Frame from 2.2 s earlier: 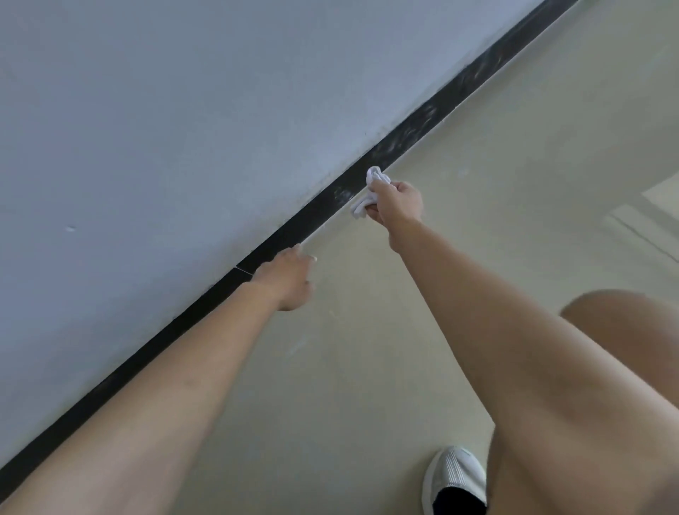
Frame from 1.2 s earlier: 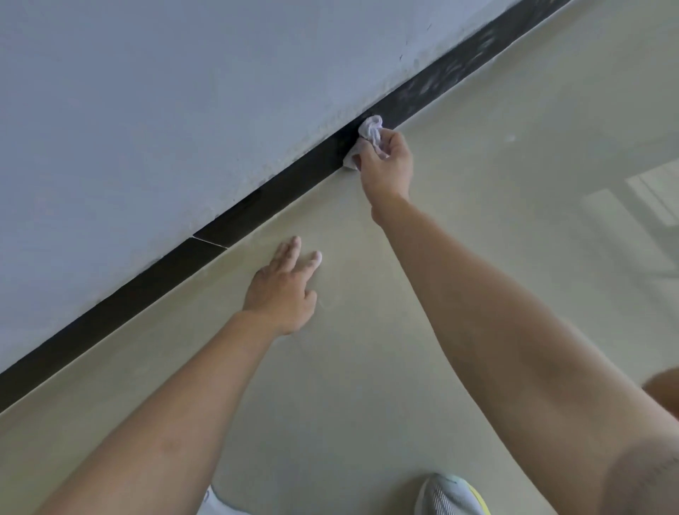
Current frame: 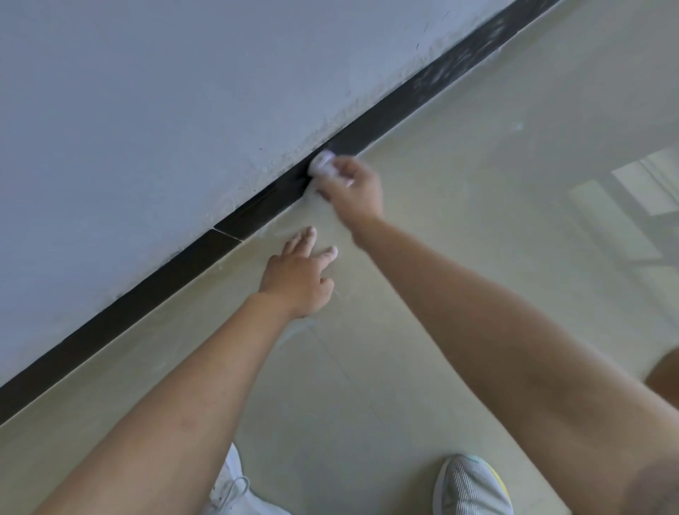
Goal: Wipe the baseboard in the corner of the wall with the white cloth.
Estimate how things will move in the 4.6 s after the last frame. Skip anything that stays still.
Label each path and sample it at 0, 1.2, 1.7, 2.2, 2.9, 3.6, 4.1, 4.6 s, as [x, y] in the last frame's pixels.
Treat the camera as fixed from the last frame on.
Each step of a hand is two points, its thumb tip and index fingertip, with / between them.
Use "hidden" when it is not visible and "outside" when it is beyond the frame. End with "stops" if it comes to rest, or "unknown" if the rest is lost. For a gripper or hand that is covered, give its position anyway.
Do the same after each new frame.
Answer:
white cloth: [323, 169] [557, 22] [630, 44] [621, 19] outside outside [500, 29] [464, 62]
left hand: [323, 274]/[332, 242] [371, 203]/[379, 168] [437, 171]/[447, 137] [474, 132]/[475, 100] [439, 161]/[426, 141] [425, 173]/[425, 141] [401, 166]/[400, 147] [369, 198]/[368, 172]
right hand: [315, 174]/[319, 169] [569, 16]/[563, 7] [631, 59]/[616, 66] [633, 25]/[628, 6] outside/[576, 0] outside [500, 15]/[498, 37] [464, 67]/[460, 69]

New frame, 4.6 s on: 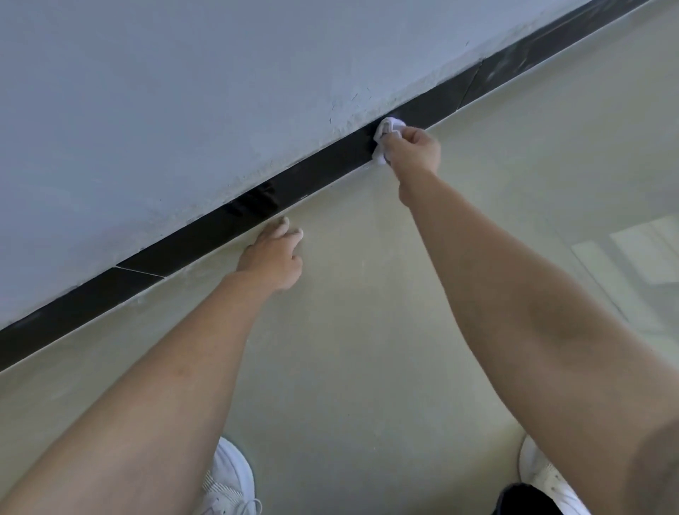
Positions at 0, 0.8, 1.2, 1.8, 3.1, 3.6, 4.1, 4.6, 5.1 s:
white cloth: [386, 135] [347, 154] [433, 101] [415, 117] [498, 68] [505, 74] [492, 81] [566, 57] [619, 46]
left hand: [291, 250]/[298, 224] [287, 255]/[296, 227] [284, 255]/[296, 226] [286, 252]/[296, 226] [427, 187]/[439, 167] [425, 189]/[439, 165] [428, 187]/[438, 163] [443, 175]/[439, 160] [516, 136]/[518, 115]
right hand: [386, 139]/[383, 140] [345, 160]/[345, 160] [420, 120]/[449, 111] [412, 122]/[419, 116] [501, 75]/[501, 62] [507, 76]/[510, 68] [491, 83]/[491, 78] [564, 63]/[572, 55] [618, 50]/[621, 50]

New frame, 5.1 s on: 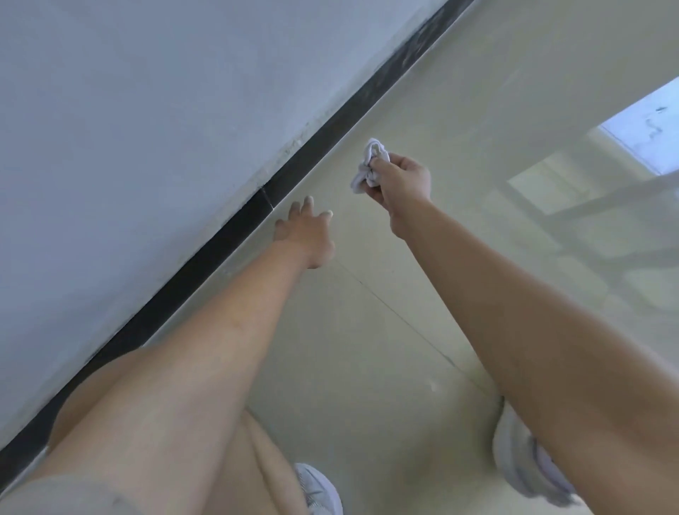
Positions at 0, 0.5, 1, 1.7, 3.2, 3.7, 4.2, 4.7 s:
white cloth: [370, 164] [329, 167] [388, 81] [388, 70] [368, 95] [330, 147] [362, 113] [345, 124]
left hand: [323, 239]/[327, 209] [337, 223]/[331, 212] [337, 224]/[339, 208] [336, 214]/[339, 203] [366, 179]/[368, 154] [314, 219]/[308, 206] [310, 222]/[308, 210] [319, 222]/[310, 209]
right hand: [372, 164]/[372, 168] [330, 161]/[328, 165] [392, 73]/[388, 84] [389, 57]/[384, 77] [367, 95]/[373, 91] [336, 158]/[329, 154] [369, 121]/[357, 116] [349, 129]/[347, 125]

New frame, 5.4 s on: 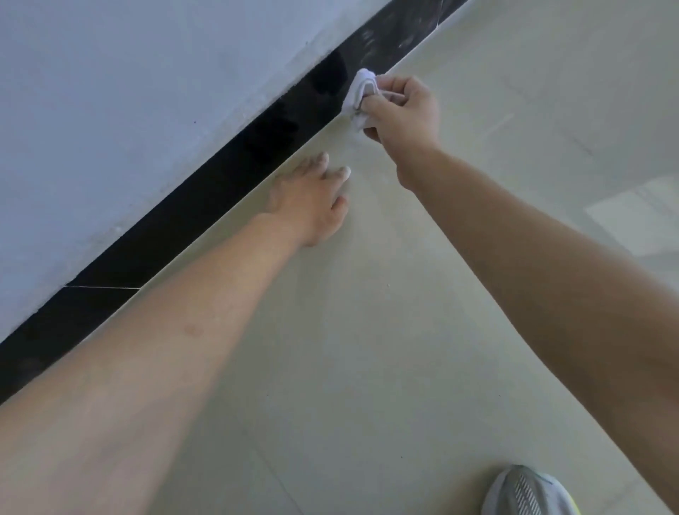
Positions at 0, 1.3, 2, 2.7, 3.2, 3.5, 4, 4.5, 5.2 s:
white cloth: [362, 95] outside outside outside outside outside outside outside outside
left hand: [344, 192]/[342, 160] [356, 183]/[350, 152] outside outside [514, 2]/[499, 14] [483, 41]/[476, 40] [463, 60]/[455, 57] [450, 52]/[433, 32] [419, 105]/[406, 93]
right hand: [366, 96]/[368, 92] outside outside outside outside outside outside outside outside

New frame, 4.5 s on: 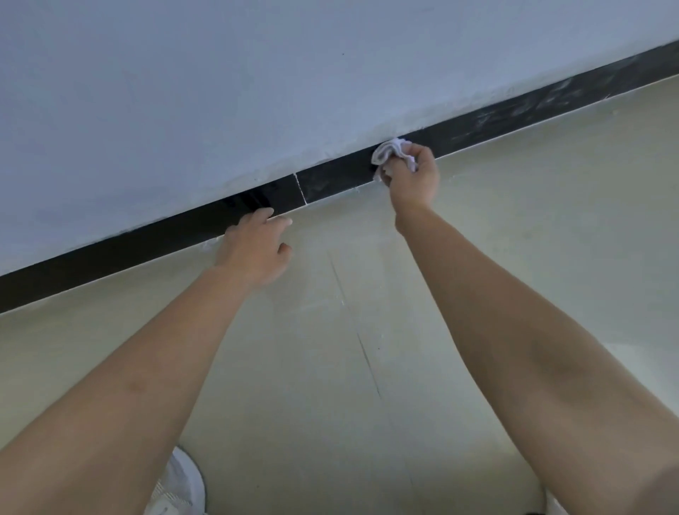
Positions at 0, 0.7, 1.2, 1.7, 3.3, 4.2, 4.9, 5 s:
white cloth: [390, 156] [361, 172] [338, 173] [343, 171] [556, 90] [562, 88] [528, 90] [467, 124]
left hand: [282, 242]/[286, 217] [252, 268]/[259, 249] [253, 265]/[261, 252] [288, 256]/[291, 240] [456, 211]/[468, 186] [485, 186]/[486, 179] [399, 219]/[406, 201] [399, 219]/[407, 200]
right hand: [392, 163]/[393, 155] [357, 178]/[367, 179] [343, 175]/[349, 171] [352, 181]/[346, 174] [554, 92]/[563, 90] [554, 98]/[558, 93] [532, 101]/[528, 101] [472, 132]/[469, 128]

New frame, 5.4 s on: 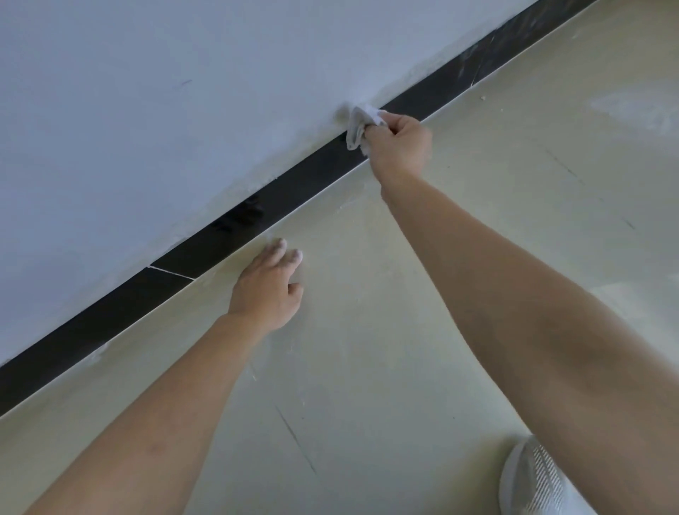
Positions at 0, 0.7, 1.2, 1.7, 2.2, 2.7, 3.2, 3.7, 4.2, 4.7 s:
white cloth: [362, 125] [306, 178] [489, 54] [522, 40] [558, 50] [536, 60] [475, 68] [542, 14] [527, 31] [524, 32]
left hand: [291, 277]/[297, 245] [289, 284]/[292, 259] [297, 271]/[298, 247] [408, 171]/[410, 151] [476, 135]/[473, 117] [469, 149]/[463, 134] [453, 158]/[456, 143] [468, 146]/[465, 127] [468, 156]/[462, 130] [473, 145]/[464, 130]
right hand: [374, 129]/[362, 128] [302, 200]/[291, 198] [485, 78]/[483, 62] [544, 54]/[521, 47] [566, 66]/[572, 53] [546, 62]/[550, 54] [483, 65]/[474, 68] [547, 11]/[542, 10] [526, 29]/[525, 28] [526, 30]/[532, 28]

